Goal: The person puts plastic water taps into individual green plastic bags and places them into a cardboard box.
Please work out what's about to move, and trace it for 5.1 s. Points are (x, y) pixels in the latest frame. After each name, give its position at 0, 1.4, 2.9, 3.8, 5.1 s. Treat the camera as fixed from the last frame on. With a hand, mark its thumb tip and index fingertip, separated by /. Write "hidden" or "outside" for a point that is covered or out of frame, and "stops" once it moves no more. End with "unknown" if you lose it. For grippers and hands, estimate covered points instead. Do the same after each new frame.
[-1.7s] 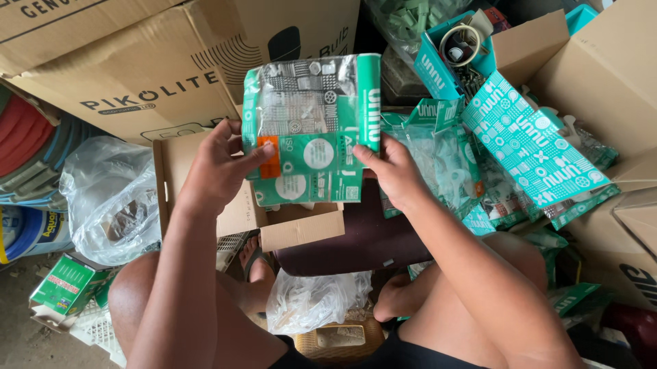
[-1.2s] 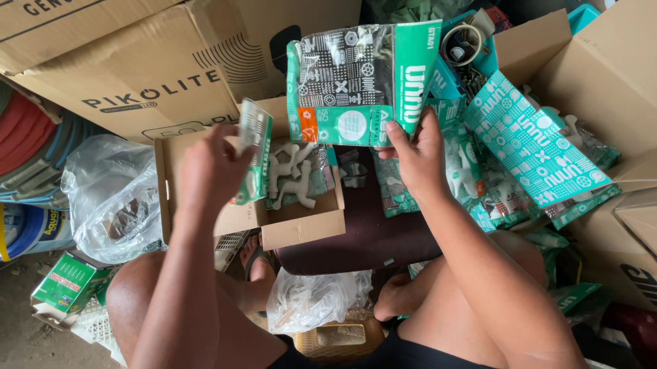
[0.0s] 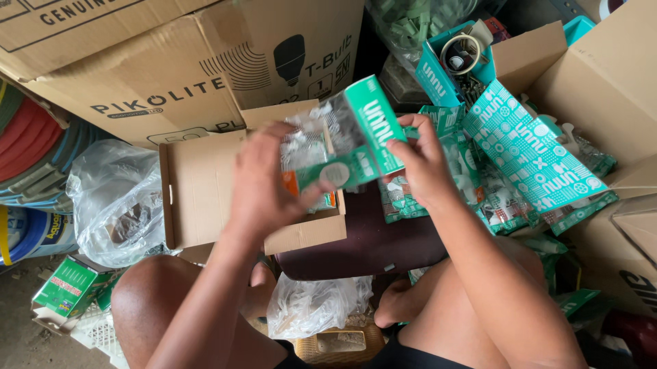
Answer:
green and clear UNNU plastic bag: (339, 141) (328, 213) (335, 161) (361, 154) (347, 167)
left hand: (330, 184)/(294, 130) (329, 186)/(330, 185) (310, 155)/(316, 155) (333, 168)/(312, 145) (303, 146)/(319, 139)
right hand: (389, 141)/(399, 123) (333, 195)/(347, 157) (385, 154)/(377, 149) (382, 156)/(394, 167) (390, 151)/(427, 108)

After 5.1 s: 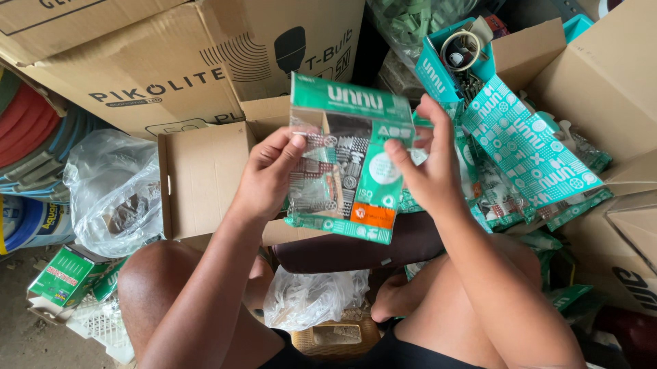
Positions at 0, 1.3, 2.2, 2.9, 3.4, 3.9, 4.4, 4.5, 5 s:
green and clear UNNU plastic bag: (347, 159) (368, 169) (354, 197) (343, 162) (330, 172) (320, 212) (307, 155) (308, 156) (263, 151)
left hand: (304, 136)/(319, 130) (340, 199)/(354, 184) (349, 199)/(331, 160) (345, 189)/(315, 137) (314, 199)/(307, 128) (331, 169)/(324, 165) (267, 118)/(273, 124) (267, 118)/(270, 124) (210, 100)/(216, 103)
right hand: (390, 143)/(427, 102) (357, 166)/(357, 159) (386, 147)/(385, 144) (351, 173)/(366, 155) (375, 160)/(378, 158) (361, 169)/(355, 147) (351, 163)/(344, 143) (348, 162)/(341, 162) (329, 176)/(326, 166)

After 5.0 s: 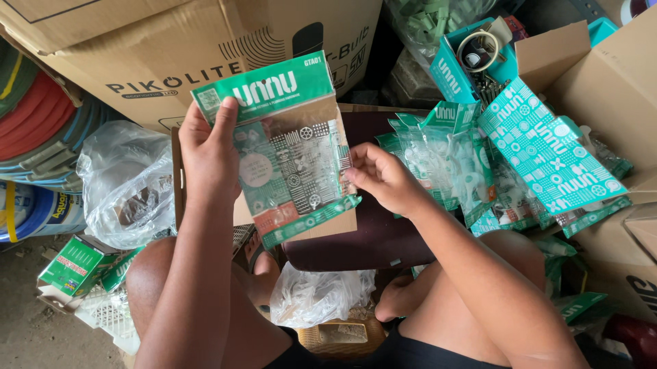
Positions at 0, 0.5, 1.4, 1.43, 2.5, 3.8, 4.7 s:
green and clear UNNU plastic bag: (282, 147) (216, 106) (208, 103) (208, 104) (205, 103) (340, 152) (349, 154)
green and clear UNNU plastic bag: (309, 180) (309, 180) (309, 180) (309, 180) (311, 183) (297, 201) (297, 201)
white plastic water tap: hidden hidden hidden hidden (307, 143) (364, 188) (398, 230)
left hand: (234, 94)/(239, 97) (139, 85)/(134, 76) (138, 75)/(149, 79) (139, 74)/(149, 80) (140, 81)/(153, 85) (311, 125)/(313, 133) (319, 138)/(328, 122)
right hand: (346, 174)/(342, 164) (340, 173)/(335, 166) (305, 138)/(308, 139) (306, 139)/(308, 140) (312, 146)/(311, 136) (373, 162)/(366, 158) (354, 187)/(356, 186)

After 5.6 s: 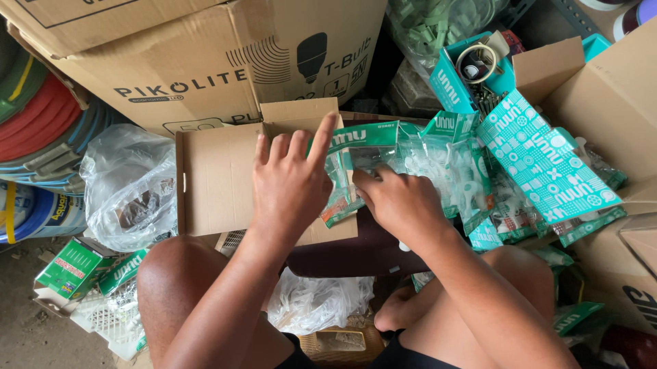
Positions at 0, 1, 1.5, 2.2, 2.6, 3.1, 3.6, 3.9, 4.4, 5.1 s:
green and clear UNNU plastic bag: (349, 166) (341, 173) (327, 167) (307, 153) (325, 123) (341, 144) (331, 137) (350, 159) (341, 159) (328, 147)
white plastic water tap: (403, 238) (391, 225) (384, 224) (361, 208) (349, 181) (357, 180) (378, 181) (382, 164) (373, 174) (385, 195)
left hand: (316, 174)/(328, 117) (340, 189)/(306, 126) (341, 176)/(282, 129) (285, 128)/(265, 137) (280, 122)/(271, 135) (311, 143)/(307, 160) (314, 143)/(307, 145) (334, 156)/(341, 147) (348, 167)/(328, 154) (318, 157)/(304, 134)
right hand: (360, 188)/(359, 184) (356, 180)/(360, 167) (378, 188)/(372, 169) (381, 173)/(391, 200) (382, 160)/(391, 188) (370, 171)/(380, 195) (374, 165)/(382, 180) (356, 169)/(391, 175) (361, 178)/(383, 168) (405, 144)/(370, 166)

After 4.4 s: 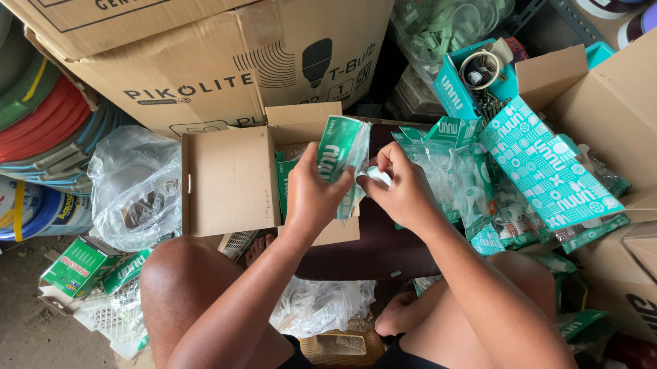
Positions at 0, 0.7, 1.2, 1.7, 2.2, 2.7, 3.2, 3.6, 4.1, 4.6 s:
green and clear UNNU plastic bag: (344, 162) (331, 150) (340, 159) (355, 166) (334, 177) (322, 184) (345, 153) (329, 173) (308, 164) (307, 152)
white plastic water tap: (375, 177) (386, 198) (366, 182) (357, 180) (334, 192) (329, 205) (344, 183) (329, 190) (316, 182) (312, 177)
left hand: (350, 170)/(331, 156) (321, 159)/(308, 136) (341, 177)/(325, 152) (345, 184)/(342, 159) (321, 181)/(326, 159) (245, 108)/(293, 108) (317, 149)/(331, 159) (316, 148)/(322, 166) (269, 140)/(283, 163) (281, 131)/(292, 157)
right hand: (363, 181)/(385, 172) (407, 148)/(372, 169) (363, 171)/(368, 156) (362, 189)/(369, 169) (360, 194)/(374, 150) (367, 183)/(351, 186) (395, 144)/(399, 127) (380, 148)/(384, 150) (366, 184)/(371, 175) (385, 182)/(382, 184)

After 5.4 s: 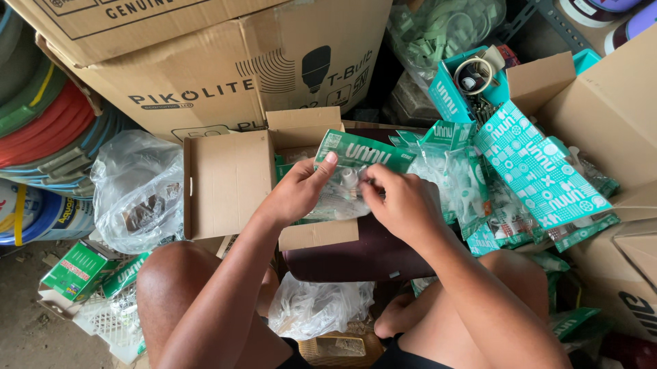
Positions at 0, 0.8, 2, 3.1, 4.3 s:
green and clear UNNU plastic bag: (354, 172) (347, 173) (358, 164) (394, 154) (410, 186)
white plastic water tap: (344, 187) hidden (362, 190) (401, 173) (413, 177)
small white tap fitting: (365, 181) hidden (406, 204) hidden hidden
left hand: (333, 156)/(342, 185) (322, 160)/(340, 186) (316, 161)/(334, 143) (329, 134)/(356, 129) (275, 134)/(289, 131)
right hand: (365, 187)/(370, 181) (341, 194)/(343, 184) (404, 150)/(392, 142) (428, 162)/(426, 147) (401, 180)/(411, 147)

